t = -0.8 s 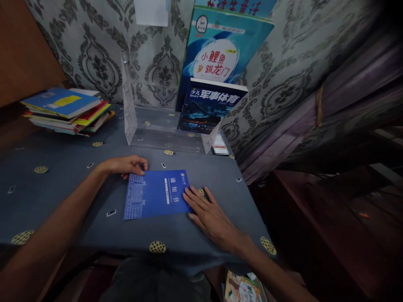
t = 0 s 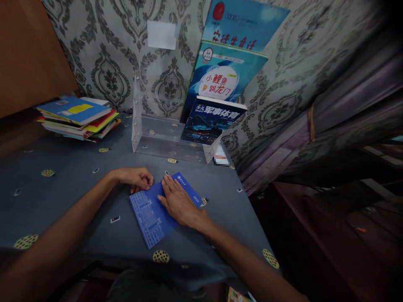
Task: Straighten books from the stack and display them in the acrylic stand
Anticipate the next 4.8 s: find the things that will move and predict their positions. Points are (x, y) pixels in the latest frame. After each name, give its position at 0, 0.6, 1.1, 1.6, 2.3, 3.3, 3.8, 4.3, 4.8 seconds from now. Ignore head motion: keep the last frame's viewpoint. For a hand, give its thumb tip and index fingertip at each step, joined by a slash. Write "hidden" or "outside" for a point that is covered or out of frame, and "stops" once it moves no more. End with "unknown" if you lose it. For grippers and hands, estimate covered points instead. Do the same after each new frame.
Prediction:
dark blue notice booklet: (165, 206) (167, 207) (167, 205) (180, 200) (180, 196) (179, 198) (179, 199) (179, 200) (188, 181)
left hand: (151, 193)/(148, 189) (156, 189)/(152, 186) (170, 186)/(164, 184) (167, 181)/(158, 189) (168, 184)/(173, 172) (171, 186)/(174, 177) (172, 190)/(172, 177) unknown
right hand: (157, 196)/(160, 181) (151, 248)/(154, 209) (179, 209)/(177, 192) (173, 183)/(170, 173) (160, 233)/(151, 222) (195, 248)/(183, 232) (185, 207)/(180, 192) (185, 199)/(184, 184) (201, 184)/(207, 171)

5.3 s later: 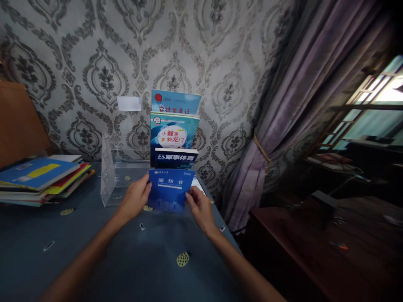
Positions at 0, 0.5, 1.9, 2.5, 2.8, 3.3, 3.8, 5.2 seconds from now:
dark blue notice booklet: (169, 190) (173, 163) stops
left hand: (152, 182)/(154, 184) (152, 158)/(156, 160) (157, 165)/(156, 166) (157, 161)/(157, 162) (157, 160)/(157, 164) (157, 161)/(156, 163) (157, 162)/(157, 165) (119, 174)/(122, 168)
right hand: (186, 191)/(186, 195) (191, 160)/(188, 160) (190, 168)/(190, 166) (189, 165)/(187, 164) (189, 165)/(187, 164) (191, 164)/(188, 162) (190, 164)/(187, 163) (187, 163)/(189, 160)

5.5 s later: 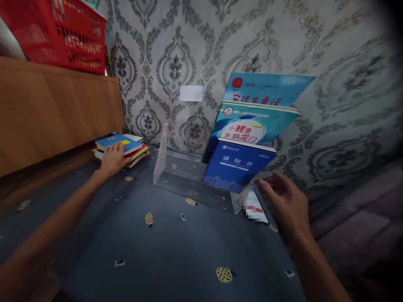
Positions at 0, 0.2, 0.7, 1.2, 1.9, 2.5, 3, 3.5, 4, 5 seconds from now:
light blue book with yellow heart: (119, 144) (117, 143) (122, 168) (135, 222) (185, 253) (185, 249) (184, 252) (186, 252) (186, 251) (190, 255)
left hand: (129, 155)/(126, 147) (124, 155)/(125, 150) (133, 184)/(133, 179) (142, 228)/(144, 219) (160, 243)/(164, 234) (167, 237)/(170, 225) (164, 223)/(171, 213) (160, 214)/(169, 206) (162, 218)/(168, 208) (179, 277)/(193, 263)
right hand: (259, 179)/(268, 173) (257, 201)/(262, 193) (184, 229)/(179, 227) (168, 226)/(171, 215) (212, 250)/(209, 240) (188, 249)/(193, 226) (201, 248)/(204, 228) (144, 277)/(130, 264) (180, 238)/(175, 221) (207, 244)/(201, 229)

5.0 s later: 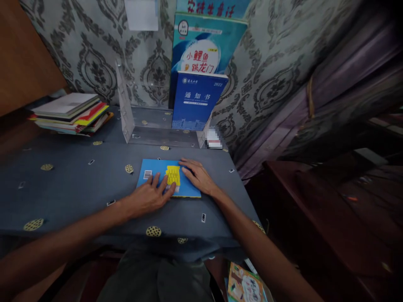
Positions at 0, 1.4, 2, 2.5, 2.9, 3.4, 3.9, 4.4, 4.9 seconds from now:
light blue book with yellow heart: (169, 178) (164, 183) (165, 182) (164, 180) (157, 176) (150, 171) (151, 169) stops
left hand: (165, 195)/(174, 184) (147, 163)/(155, 156) (163, 170)/(165, 162) (172, 214)/(185, 211) (144, 202)/(158, 200) (172, 182)/(171, 172) (172, 178)/(173, 171) (173, 173)/(172, 169) (172, 173)/(173, 168)
right hand: (182, 168)/(176, 163) (147, 179)/(143, 176) (178, 162)/(170, 158) (178, 163)/(170, 158) (179, 157)/(175, 153) (180, 154)/(174, 159) (182, 153)/(176, 158) (183, 152)/(177, 157) (186, 150)/(177, 155)

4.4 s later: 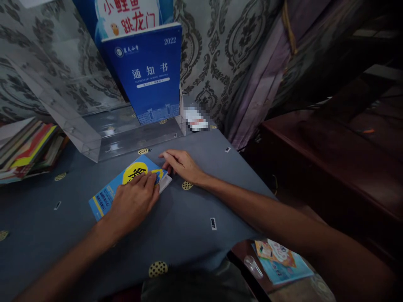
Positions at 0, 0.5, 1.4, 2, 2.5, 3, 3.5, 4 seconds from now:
left hand: (157, 185)/(157, 178) (156, 186)/(157, 176) (105, 204)/(118, 186) (125, 218)/(131, 194) (130, 223)/(137, 201) (125, 221)/(136, 202) (126, 221)/(135, 205) (122, 180)/(121, 166)
right hand: (161, 154)/(157, 162) (162, 151)/(157, 159) (156, 175)/(156, 172) (158, 167)/(155, 164) (148, 186)/(145, 184) (146, 192)/(146, 195) (139, 228)/(140, 222) (151, 184)/(151, 180)

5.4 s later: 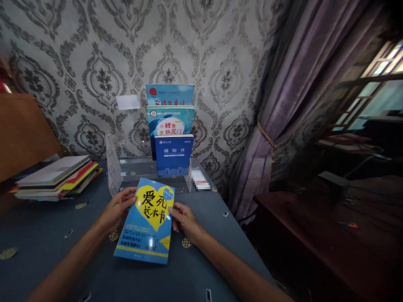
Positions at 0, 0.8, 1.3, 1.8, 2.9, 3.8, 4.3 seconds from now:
light blue book with yellow heart: (149, 219) (155, 219) (167, 191) (176, 142) (179, 147) (177, 152) (173, 156)
left hand: (141, 197)/(140, 190) (156, 168)/(155, 165) (157, 183)/(154, 180) (156, 145)/(157, 135) (162, 149)/(164, 141) (160, 152)/(161, 151) (157, 156)/(156, 157)
right hand: (167, 207)/(167, 211) (172, 206)/(168, 205) (179, 185)/(177, 185) unknown

